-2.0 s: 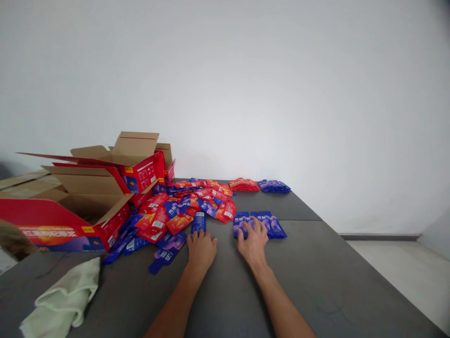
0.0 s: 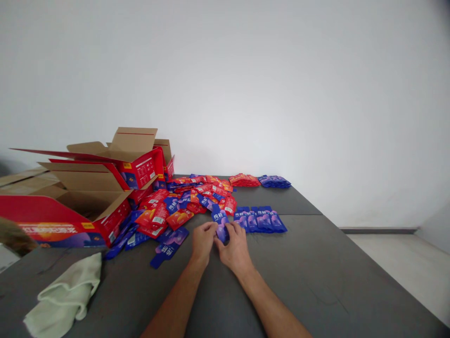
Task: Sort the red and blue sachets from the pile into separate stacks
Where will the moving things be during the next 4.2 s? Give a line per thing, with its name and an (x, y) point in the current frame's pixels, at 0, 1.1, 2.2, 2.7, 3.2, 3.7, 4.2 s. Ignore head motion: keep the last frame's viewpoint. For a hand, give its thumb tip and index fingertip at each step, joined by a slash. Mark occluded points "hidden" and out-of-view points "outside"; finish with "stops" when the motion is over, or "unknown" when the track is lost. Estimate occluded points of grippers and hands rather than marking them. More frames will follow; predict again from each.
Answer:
blue sachet: (221, 227) (252, 216) (252, 220) hidden hidden hidden hidden
blue sachet: (169, 247) (169, 247) (171, 247) (217, 240) (217, 237) (224, 220) (218, 226)
red sachet: (179, 219) (179, 219) (179, 219) (200, 219) stops
left hand: (218, 224)/(220, 227) (225, 230)/(226, 227) (208, 235)/(195, 229) (213, 241)/(223, 229) (206, 235)/(204, 219) (223, 227)/(221, 226) (221, 229)/(221, 224)
right hand: (219, 238)/(225, 223) (251, 222)/(257, 217) (222, 238)/(217, 232) (224, 237)/(220, 233) (220, 245)/(218, 231) (229, 230)/(229, 228) (226, 231)/(228, 237)

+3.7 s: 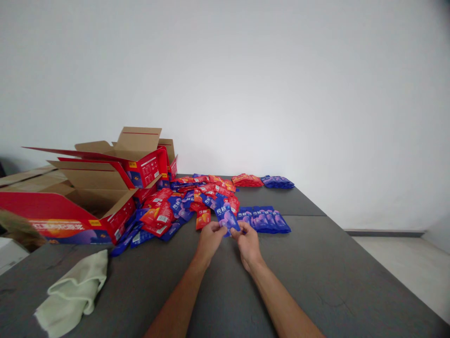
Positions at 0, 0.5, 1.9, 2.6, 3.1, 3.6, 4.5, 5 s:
blue sachet: (228, 220) (223, 225) (251, 214) (253, 216) hidden hidden hidden hidden
blue sachet: hidden hidden (184, 210) (184, 210) (184, 210) (182, 211) (206, 220) (221, 221)
left hand: (227, 227)/(225, 226) (225, 228)/(225, 223) (226, 225)/(225, 222) (212, 229)/(211, 220) (207, 227)/(204, 219) (195, 216)/(190, 212) (203, 225)/(201, 216) (226, 232)/(219, 224)
right hand: (233, 229)/(233, 227) (231, 230)/(232, 236) (250, 220)/(255, 215) (249, 222)/(255, 217) (226, 234)/(223, 225) (225, 235)/(221, 228) (227, 230)/(225, 223) (228, 229)/(230, 226)

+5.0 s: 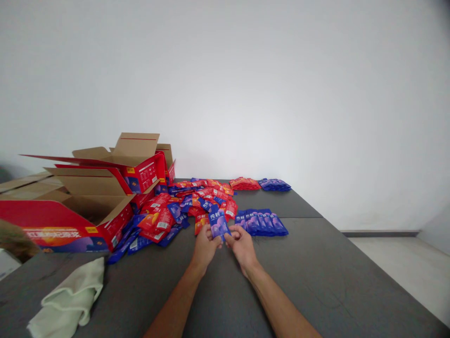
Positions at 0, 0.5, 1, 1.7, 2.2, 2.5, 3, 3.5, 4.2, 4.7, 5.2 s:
blue sachet: (219, 224) (221, 226) (252, 217) (270, 220) (265, 220) hidden hidden hidden hidden hidden hidden
blue sachet: hidden hidden (209, 206) (209, 206) (209, 206) (209, 206) (209, 204) (209, 221) (219, 230) (219, 243) (216, 248)
left hand: (224, 236)/(217, 228) (221, 233)/(220, 232) (222, 234)/(221, 227) (224, 239)/(220, 229) (221, 237)/(218, 227) (218, 225)/(218, 219) (216, 212)/(214, 210) (205, 223)/(209, 218) (219, 231)/(215, 234) (217, 228)/(217, 234) (214, 224)/(214, 232)
right hand: (225, 232)/(228, 229) (223, 243)/(224, 225) (250, 225)/(257, 215) (270, 226)/(273, 219) (246, 228)/(247, 219) (229, 237)/(226, 223) (227, 238)/(224, 226) (228, 234)/(225, 223) (224, 235)/(229, 241) (224, 234)/(228, 242) (220, 238)/(224, 245)

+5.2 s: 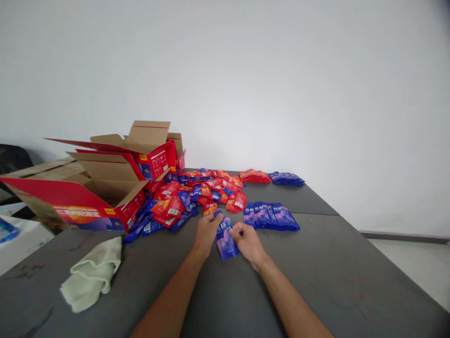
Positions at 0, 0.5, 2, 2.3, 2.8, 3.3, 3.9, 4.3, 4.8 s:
blue sachet: (226, 238) (227, 223) (276, 213) (275, 213) (275, 213) hidden hidden hidden hidden
blue sachet: hidden hidden (186, 199) (186, 199) (186, 199) (186, 199) (186, 199) (185, 201) (192, 208)
left hand: (224, 215)/(224, 222) (226, 219)/(222, 223) (232, 234)/(227, 223) (233, 235)/(227, 223) (233, 235)/(227, 223) (231, 235)/(226, 223) (199, 222)/(197, 213) (191, 213)/(192, 206) (191, 211)/(191, 205)
right hand: (230, 228)/(233, 235) (226, 236)/(231, 217) (269, 216)/(278, 212) (268, 218)/(278, 213) (260, 220)/(266, 212) (257, 220)/(263, 213) (205, 224)/(205, 211) (194, 225)/(193, 210) (209, 225)/(202, 215)

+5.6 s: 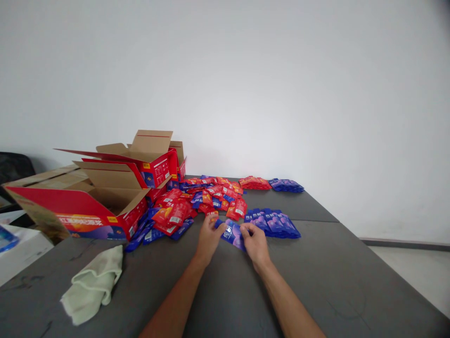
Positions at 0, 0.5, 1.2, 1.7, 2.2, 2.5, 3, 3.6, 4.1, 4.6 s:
blue sachet: (233, 234) (231, 237) (229, 237) (230, 227) (243, 223) (263, 216) (262, 218) hidden hidden hidden
left hand: (227, 224)/(222, 217) (229, 228)/(226, 228) (227, 230)/(225, 239) (229, 230)/(226, 238) (232, 229)/(231, 229) (232, 231)/(231, 228) (231, 234)/(232, 230) (208, 233)/(211, 225) (176, 234)/(179, 230) (179, 240)/(181, 232)
right hand: (242, 226)/(238, 230) (239, 230)/(238, 236) (238, 234)/(240, 232) (232, 241)/(235, 228) (243, 233)/(247, 221) (262, 225)/(268, 217) (262, 224)/(267, 218) (226, 233)/(222, 223) (190, 236)/(185, 229) (186, 242)/(181, 232)

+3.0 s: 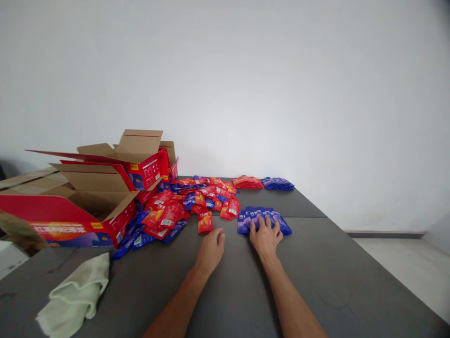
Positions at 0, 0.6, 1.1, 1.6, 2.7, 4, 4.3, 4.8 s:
blue sachet: (174, 232) (174, 232) hidden hidden (183, 241) (250, 217) (265, 215) hidden
left hand: (224, 234)/(226, 230) (201, 235)/(204, 227) (168, 238)/(171, 234) (171, 243)/(173, 235) (184, 246)/(179, 236) (245, 220)/(248, 228) (251, 226)/(249, 217) (262, 240)/(258, 218)
right hand: (255, 223)/(259, 217) (219, 234)/(215, 224) (183, 239)/(177, 232) (178, 245)/(173, 235) (192, 252)/(191, 241) (251, 231)/(256, 220) (266, 222)/(272, 215) (265, 227)/(271, 217)

